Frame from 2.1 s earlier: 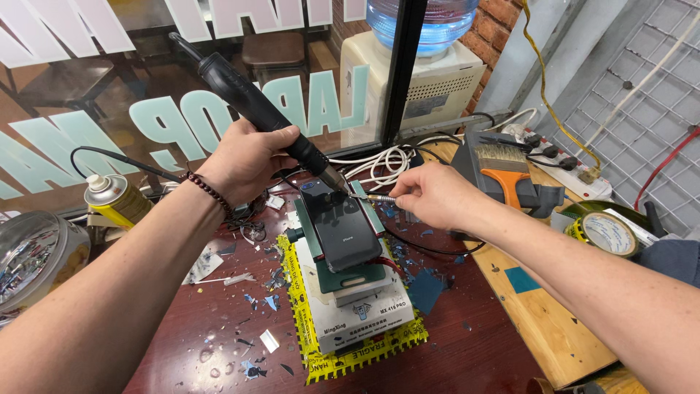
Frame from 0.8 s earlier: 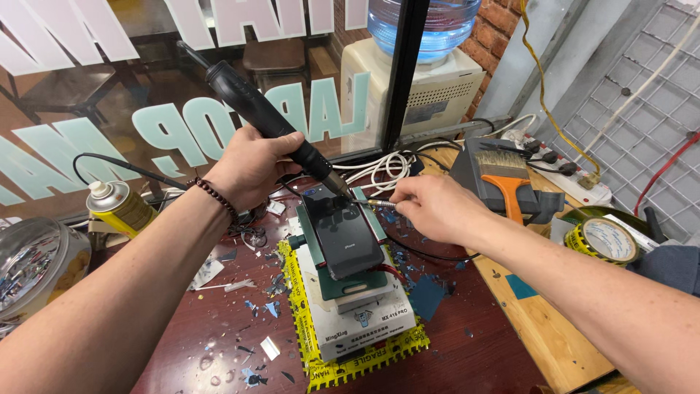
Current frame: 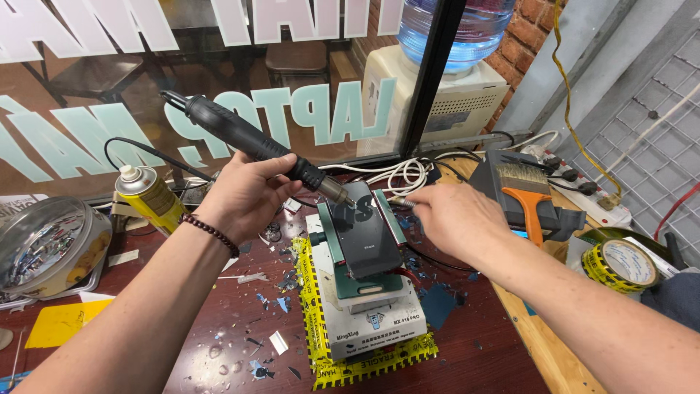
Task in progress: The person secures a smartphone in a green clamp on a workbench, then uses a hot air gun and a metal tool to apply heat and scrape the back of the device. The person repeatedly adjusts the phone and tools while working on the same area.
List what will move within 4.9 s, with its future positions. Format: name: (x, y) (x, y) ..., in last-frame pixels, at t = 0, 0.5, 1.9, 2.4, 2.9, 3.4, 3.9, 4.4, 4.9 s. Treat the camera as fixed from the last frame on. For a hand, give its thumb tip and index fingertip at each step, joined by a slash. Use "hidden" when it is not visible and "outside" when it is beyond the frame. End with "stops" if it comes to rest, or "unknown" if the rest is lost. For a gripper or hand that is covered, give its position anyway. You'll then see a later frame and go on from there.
black hot air gun: (254, 142) (269, 137) (287, 127) (272, 128) (277, 126) (278, 126) (270, 129) (274, 126) (276, 124)
metal scraper knife: (401, 201) (398, 209) (392, 209) (393, 206) (392, 203) (391, 208) (392, 206) (391, 200) (382, 206)
left hand: (289, 159)/(277, 153) (299, 147)/(299, 151) (321, 143)/(314, 142) (310, 142)/(307, 146) (316, 146)/(311, 148) (319, 145)/(314, 146) (308, 143)/(302, 146) (313, 146)/(310, 148) (314, 145)/(311, 146)
right hand: (420, 205)/(412, 195) (414, 215)/(412, 208) (405, 211)/(405, 206) (411, 210)/(410, 207) (405, 204)/(403, 201) (405, 210)/(405, 208) (409, 209)/(408, 205) (407, 197)/(402, 194) (393, 207)/(390, 203)

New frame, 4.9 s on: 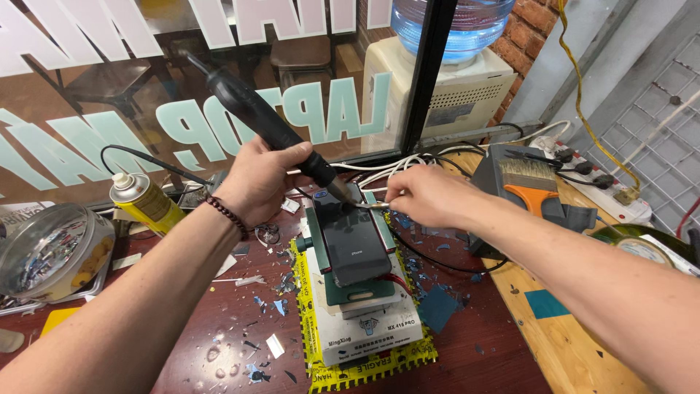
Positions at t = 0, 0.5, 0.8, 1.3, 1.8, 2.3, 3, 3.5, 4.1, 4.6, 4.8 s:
black hot air gun: (268, 125) (236, 142) (237, 147) (225, 155) (250, 152) (283, 151) (256, 163) (219, 160) (287, 140) (308, 139) (308, 135)
metal scraper knife: (381, 206) (444, 244) (430, 254) (363, 166) (437, 190) (438, 242) (406, 250) (428, 233) (413, 253) (404, 256) (401, 255)
black smartphone: (352, 238) (352, 238) (352, 238) (367, 229) (367, 222) (359, 222) (352, 218) (349, 224) stops
green phone clamp: (358, 282) (358, 282) (358, 282) (371, 275) (374, 264) (365, 266) (357, 264) (355, 270) stops
left hand: (308, 145)/(305, 146) (270, 149)/(270, 152) (273, 157)/(272, 157) (261, 166)/(255, 168) (284, 164)/(285, 168) (319, 166)/(315, 169) (296, 176)/(290, 179) (268, 173)/(261, 172) (324, 163)/(322, 160) (341, 165)/(338, 161) (341, 163)/(341, 160)
right hand: (392, 206)/(389, 202) (413, 262)/(426, 257) (418, 266)/(424, 266) (357, 176)/(368, 179) (429, 205)/(435, 217) (412, 253)/(416, 253) (397, 263)/(412, 260) (439, 260)/(435, 238) (426, 264)/(421, 256) (415, 269)/(410, 264) (406, 272)/(405, 261)

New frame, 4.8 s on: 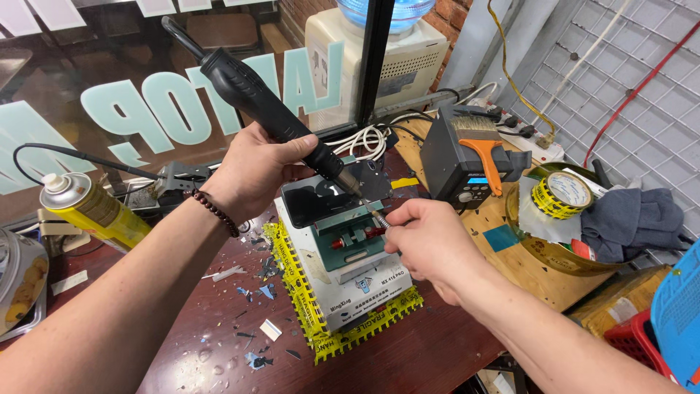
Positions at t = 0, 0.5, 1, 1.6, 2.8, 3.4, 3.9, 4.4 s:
black hot air gun: (271, 113) (269, 107) (267, 106) (274, 109) (262, 114) (258, 127) (247, 130) (266, 122)
metal scraper knife: (380, 220) (372, 219) (380, 213) (380, 219) (412, 205) (402, 195) (393, 197) (393, 198)
left hand: (310, 138)/(308, 136) (309, 133)/(305, 132) (308, 129)/(306, 129) (313, 134)/(308, 133) (304, 133)/(299, 134) (298, 139)/(289, 138) (287, 146)/(274, 141) (304, 141)/(289, 133)
right hand: (388, 235)/(384, 225) (379, 231)/(379, 223) (384, 229)/(383, 223) (390, 232)/(385, 227) (431, 221)/(422, 208) (425, 205)/(412, 197) (414, 202)/(405, 196) (414, 202)/(401, 195)

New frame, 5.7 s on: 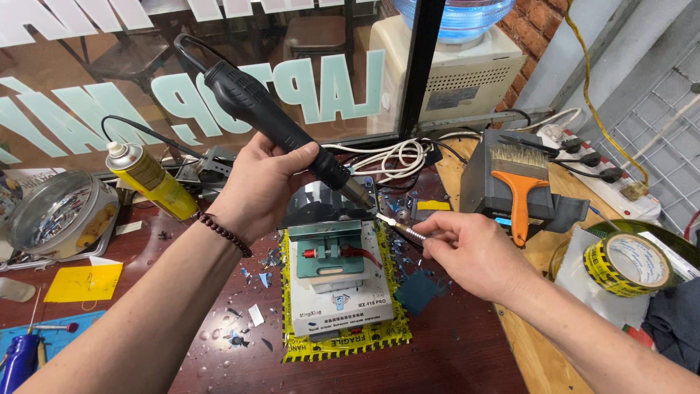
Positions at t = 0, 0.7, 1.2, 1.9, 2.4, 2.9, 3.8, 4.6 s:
right hand: (427, 244)/(416, 235) (424, 242)/(414, 234) (425, 241)/(414, 231) (421, 235)/(411, 226) (421, 239)/(416, 231) (412, 246)/(410, 238) (413, 243)/(408, 237) (416, 235)/(408, 227)

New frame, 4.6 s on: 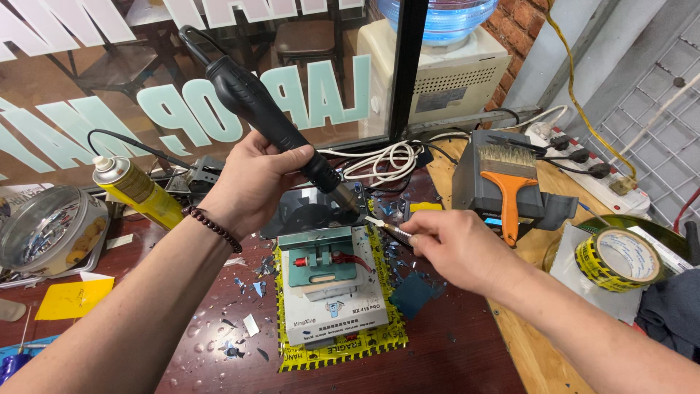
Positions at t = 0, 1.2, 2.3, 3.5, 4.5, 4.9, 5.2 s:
black hot air gun: (273, 124) (280, 120) (276, 123) (266, 136) stops
metal scraper knife: (395, 230) (398, 229) (398, 225) (390, 244) (393, 240) (390, 238) (393, 242)
right hand: (410, 238)/(401, 230) (418, 239)/(416, 242) (418, 233)/(410, 235) (402, 252)/(410, 254) (403, 249)/(405, 257) stops

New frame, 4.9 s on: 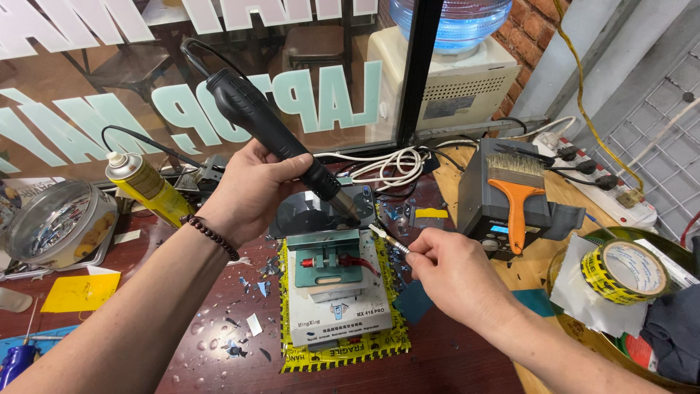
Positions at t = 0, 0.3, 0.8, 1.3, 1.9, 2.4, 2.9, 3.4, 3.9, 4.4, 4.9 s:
black hot air gun: (276, 134) (277, 134) (273, 135) (278, 133) (283, 132) (285, 129) (276, 131) (274, 130) (266, 131) (251, 133) (257, 133)
left hand: (305, 157)/(299, 150) (308, 157)/(300, 150) (304, 157)/(297, 149) (310, 155)/(303, 148) (314, 155)/(306, 148) (316, 155)/(307, 145) (309, 155)/(300, 147) (306, 154)/(298, 146) (297, 153)/(292, 146) (282, 154)/(275, 146) (289, 154)/(284, 142)
right hand: (410, 258)/(415, 263) (412, 256)/(411, 264) (417, 249)/(422, 253) (413, 249)/(420, 255) (417, 246)/(414, 252) (415, 244)/(415, 249) (417, 243)/(412, 247) (417, 242)/(416, 242) (420, 239)/(417, 245) (414, 248)/(412, 241) (397, 255)/(400, 255)

